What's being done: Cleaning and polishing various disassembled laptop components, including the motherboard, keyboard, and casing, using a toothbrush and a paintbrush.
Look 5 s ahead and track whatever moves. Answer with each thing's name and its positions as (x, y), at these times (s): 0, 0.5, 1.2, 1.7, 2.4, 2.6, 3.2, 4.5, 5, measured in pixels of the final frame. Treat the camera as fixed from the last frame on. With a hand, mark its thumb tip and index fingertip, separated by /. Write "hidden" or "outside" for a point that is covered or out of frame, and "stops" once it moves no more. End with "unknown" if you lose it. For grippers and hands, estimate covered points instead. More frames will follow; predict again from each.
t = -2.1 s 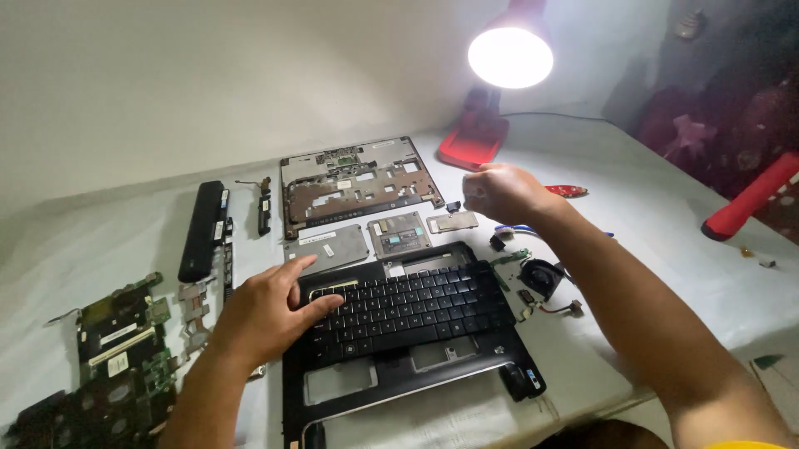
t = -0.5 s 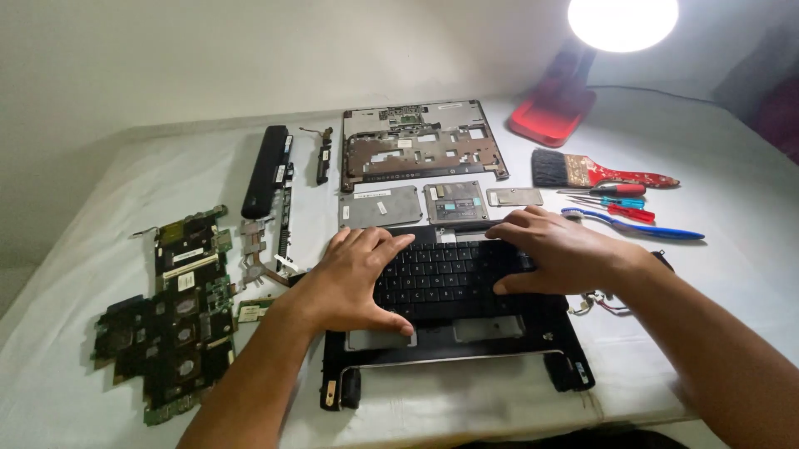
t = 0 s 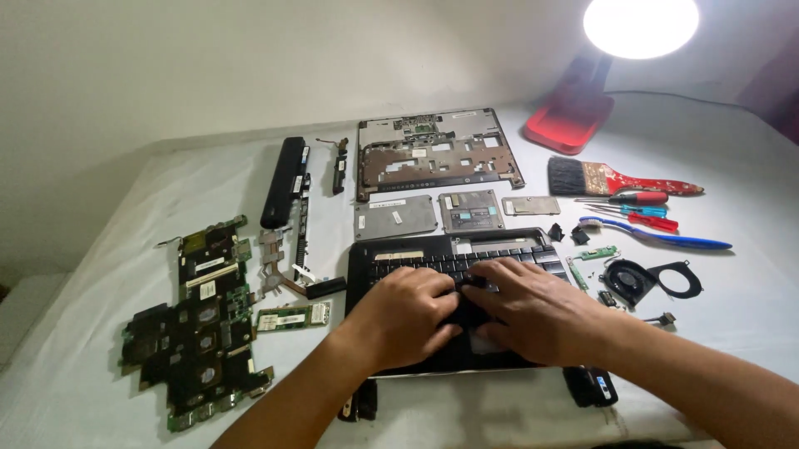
black laptop keyboard: (464, 289) (465, 288) (461, 299) (458, 294) (457, 294) (456, 295) (454, 295) (479, 293) (474, 264)
left hand: (451, 330)/(458, 303) (430, 336)/(424, 308) (427, 338)/(429, 290) (438, 339)/(425, 294) (432, 341)/(415, 292) (430, 343)/(417, 286) (414, 336)/(422, 290) (413, 344)/(428, 330) (390, 285)/(403, 261)
right hand: (484, 332)/(470, 295) (481, 328)/(470, 292) (477, 337)/(456, 297) (478, 319)/(490, 274) (484, 330)/(486, 278) (483, 331)/(476, 282) (488, 337)/(469, 290) (483, 340)/(470, 322) (532, 258)/(528, 242)

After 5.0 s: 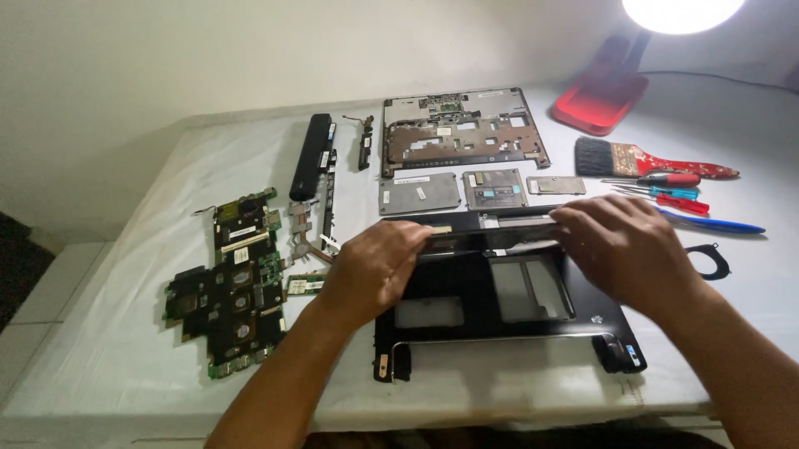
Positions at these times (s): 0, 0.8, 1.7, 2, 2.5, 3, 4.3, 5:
black laptop keyboard: (499, 237) (497, 224) (490, 221) (492, 243) (495, 215) (485, 230) (458, 225) (463, 230)
blue toothbrush: (693, 222) (693, 222) (693, 222) (693, 222) (693, 222) (693, 222) (445, 212) (466, 217)
left hand: (417, 255)/(431, 231) (411, 232)/(418, 208) (363, 216)/(381, 202) (394, 221)/(386, 232) (392, 215)/(393, 197) (393, 223)/(398, 217) (394, 226)/(396, 212) (408, 230)/(409, 220)
right hand: (558, 233)/(555, 217) (590, 203)/(597, 184) (574, 228)/(588, 163) (569, 222)/(568, 212) (581, 230)/(581, 215) (570, 245)/(568, 238) (491, 225)/(460, 212) (481, 208)/(494, 214)

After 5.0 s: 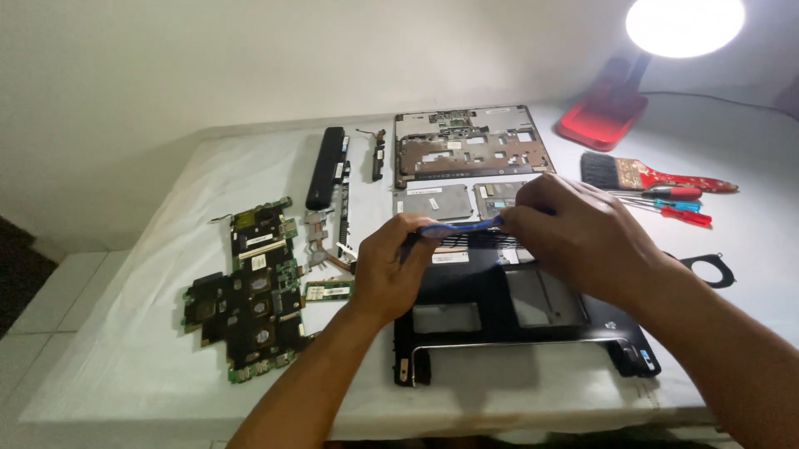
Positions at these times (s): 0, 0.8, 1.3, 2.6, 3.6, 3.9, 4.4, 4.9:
black laptop keyboard: (489, 237) (489, 236) (505, 221) (492, 198) (491, 200) (481, 204) (505, 216) (525, 176)
blue toothbrush: (497, 223) (642, 242) (541, 205) (589, 254) (606, 197) (642, 162) (629, 253) (717, 158)
left hand: (437, 236)/(436, 227) (409, 231)/(408, 225) (428, 208)/(425, 188) (457, 215)/(475, 197) (458, 229)/(474, 203) (457, 226)/(474, 207) (486, 233)/(491, 214) (448, 217)/(451, 192)
right hand: (509, 215)/(518, 221) (657, 249)/(654, 246) (558, 211)/(566, 207) (569, 268)/(565, 162) (589, 204)/(603, 132) (635, 158)/(641, 119) (557, 217)/(552, 203) (648, 141)/(655, 132)

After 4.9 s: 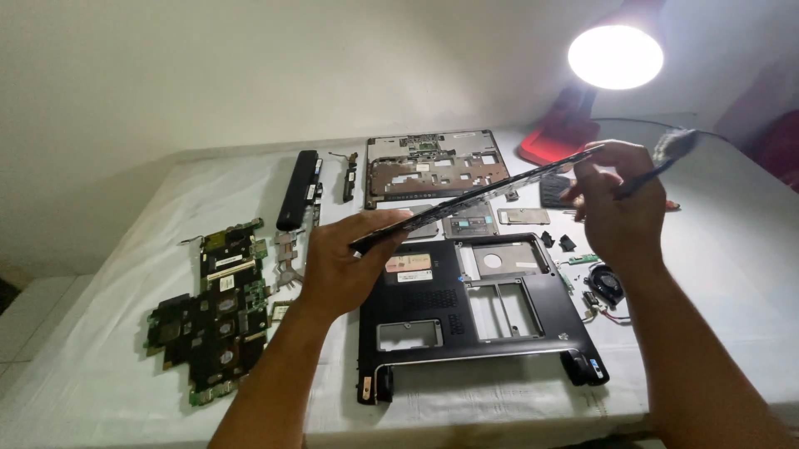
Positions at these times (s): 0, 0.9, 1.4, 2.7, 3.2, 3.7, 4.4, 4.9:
black laptop keyboard: (474, 198) (484, 190) (486, 192) (496, 210) (490, 200) (474, 218) (441, 225) (449, 234)
blue toothbrush: (638, 181) (537, 204) (547, 197) (453, 264) (482, 239) (520, 279) (565, 226) (505, 261)
left hand: (402, 237)/(404, 214) (417, 242)/(429, 223) (411, 238)/(424, 221) (430, 248)/(441, 234) (424, 242)/(436, 225) (459, 263)/(459, 249) (423, 246)/(431, 223) (434, 257)/(447, 240)
right hand: (583, 165)/(589, 158) (528, 210)/(534, 207) (544, 199)/(540, 196) (443, 277)/(450, 254) (478, 254)/(481, 229) (488, 236)/(483, 220) (580, 239)/(532, 174) (495, 287)/(500, 236)

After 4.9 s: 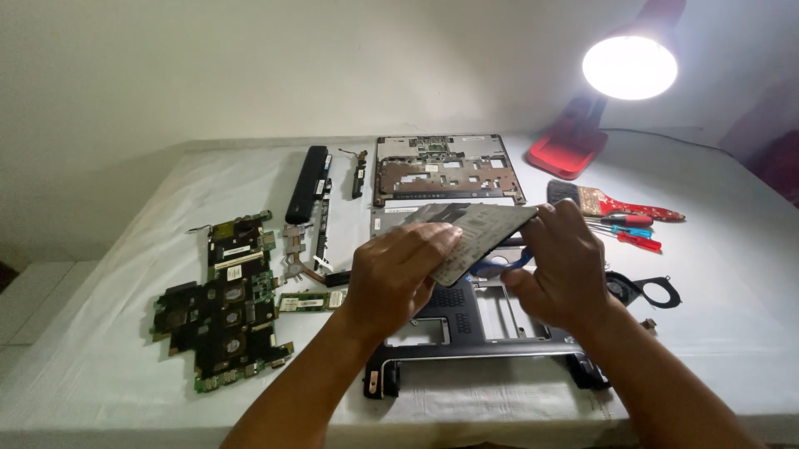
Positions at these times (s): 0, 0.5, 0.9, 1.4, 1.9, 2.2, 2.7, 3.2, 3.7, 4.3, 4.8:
black laptop keyboard: (464, 232) (459, 229) (459, 229) (481, 256) (470, 251) (468, 227) (456, 178) (450, 176) (424, 180) (428, 196) (430, 226)
blue toothbrush: (518, 262) (516, 266) (567, 221) (571, 279) (565, 306) (589, 258) (613, 216) (619, 206) (583, 223) (527, 252) (506, 275)
left hand: (447, 254)/(463, 238) (445, 254)/(460, 236) (434, 248)/(456, 233) (468, 272)/(475, 238) (483, 275)/(482, 265) (467, 251)/(420, 176) (368, 190)/(343, 167) (385, 204)/(367, 176) (417, 232)/(408, 206) (403, 207)/(401, 175) (392, 201)/(399, 175)
right hand: (508, 287)/(513, 238) (503, 297)/(510, 257) (560, 219)/(560, 204) (512, 260)/(502, 250) (487, 281)/(505, 242) (537, 236)/(532, 248) (579, 203)/(558, 222) (570, 192)/(558, 204) (528, 213)/(532, 216) (492, 266)/(496, 277) (484, 279)/(503, 279)

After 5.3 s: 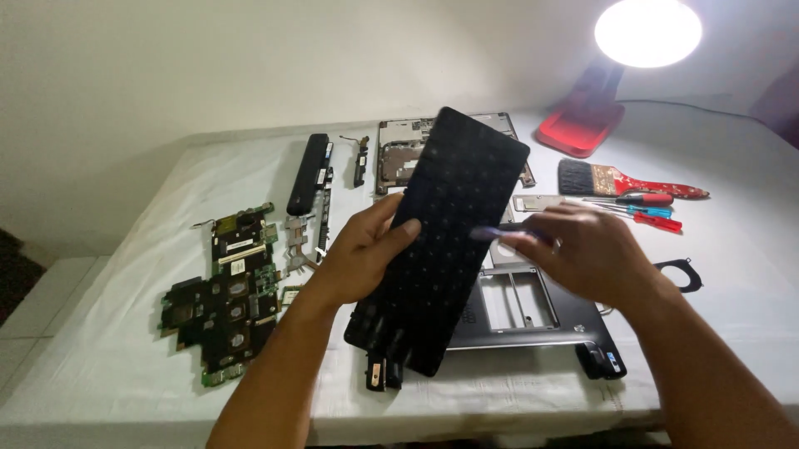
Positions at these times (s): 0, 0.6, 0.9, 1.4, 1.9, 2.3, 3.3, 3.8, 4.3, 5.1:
black laptop keyboard: (438, 241) (443, 249) (424, 228) (417, 216) (430, 252) (433, 250) (436, 263) (440, 271) (454, 275) (439, 257)
blue toothbrush: (531, 234) (562, 198) (476, 293) (480, 268) (651, 199) (646, 229) stops
red-handled paintbrush: (627, 183) (627, 183) (627, 183) (627, 183) (627, 183) (627, 183) (628, 186) (627, 172) (631, 120) (531, 173)
left hand: (417, 225)/(434, 196) (414, 223)/(432, 197) (394, 210)/(408, 186) (386, 204)/(374, 181) (414, 230)/(403, 199) (425, 229)/(423, 203) (425, 231)/(441, 220) (424, 231)/(415, 215) (428, 233)/(426, 219) (416, 220)/(411, 206)
right hand: (508, 239)/(525, 242) (545, 195)/(561, 208) (457, 297)/(492, 288) (467, 274)/(493, 267) (634, 206)/(628, 209) (631, 232)/(627, 224) (626, 191)/(618, 181) (632, 181)/(620, 178) (588, 157)/(590, 130) (506, 206)/(530, 160)

